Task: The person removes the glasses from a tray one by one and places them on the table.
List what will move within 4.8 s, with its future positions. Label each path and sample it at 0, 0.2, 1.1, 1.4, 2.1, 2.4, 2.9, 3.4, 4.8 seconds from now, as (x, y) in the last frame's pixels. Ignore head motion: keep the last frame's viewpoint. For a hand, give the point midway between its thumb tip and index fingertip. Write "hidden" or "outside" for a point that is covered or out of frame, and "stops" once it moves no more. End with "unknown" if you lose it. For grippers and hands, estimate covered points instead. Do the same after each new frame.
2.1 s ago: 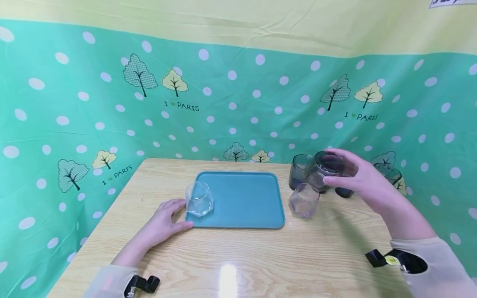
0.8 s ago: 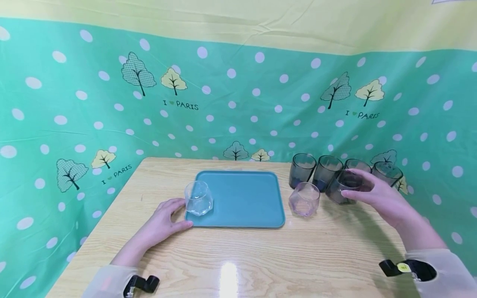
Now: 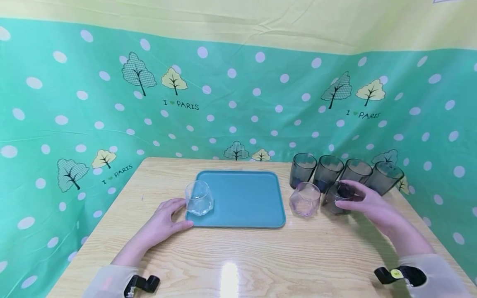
right hand: (339, 193) (338, 194) (337, 197) (337, 197) (338, 195) (341, 190) (338, 180) (327, 175) (274, 176)

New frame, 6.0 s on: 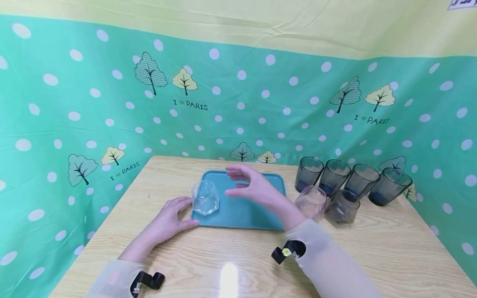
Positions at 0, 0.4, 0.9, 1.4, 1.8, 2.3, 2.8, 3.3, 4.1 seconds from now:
clear faceted glass: (205, 198) (205, 198) (205, 198) (205, 198) (206, 198) (206, 198) (206, 198) (209, 197) (237, 187)
right hand: (223, 181) (211, 183) (202, 186) (199, 190) (197, 191) (197, 191) (197, 192) (201, 189) (230, 180)

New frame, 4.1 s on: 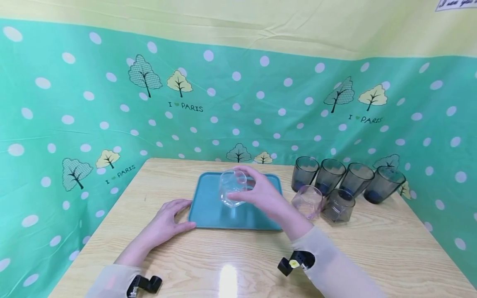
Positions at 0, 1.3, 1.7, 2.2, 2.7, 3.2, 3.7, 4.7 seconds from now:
clear faceted glass: (233, 188) (289, 176) (307, 175) (334, 173) (364, 178) (381, 185) (385, 194) (373, 204)
right hand: (226, 182) (287, 170) (306, 167) (336, 165) (367, 171) (384, 178) (390, 187) (376, 195)

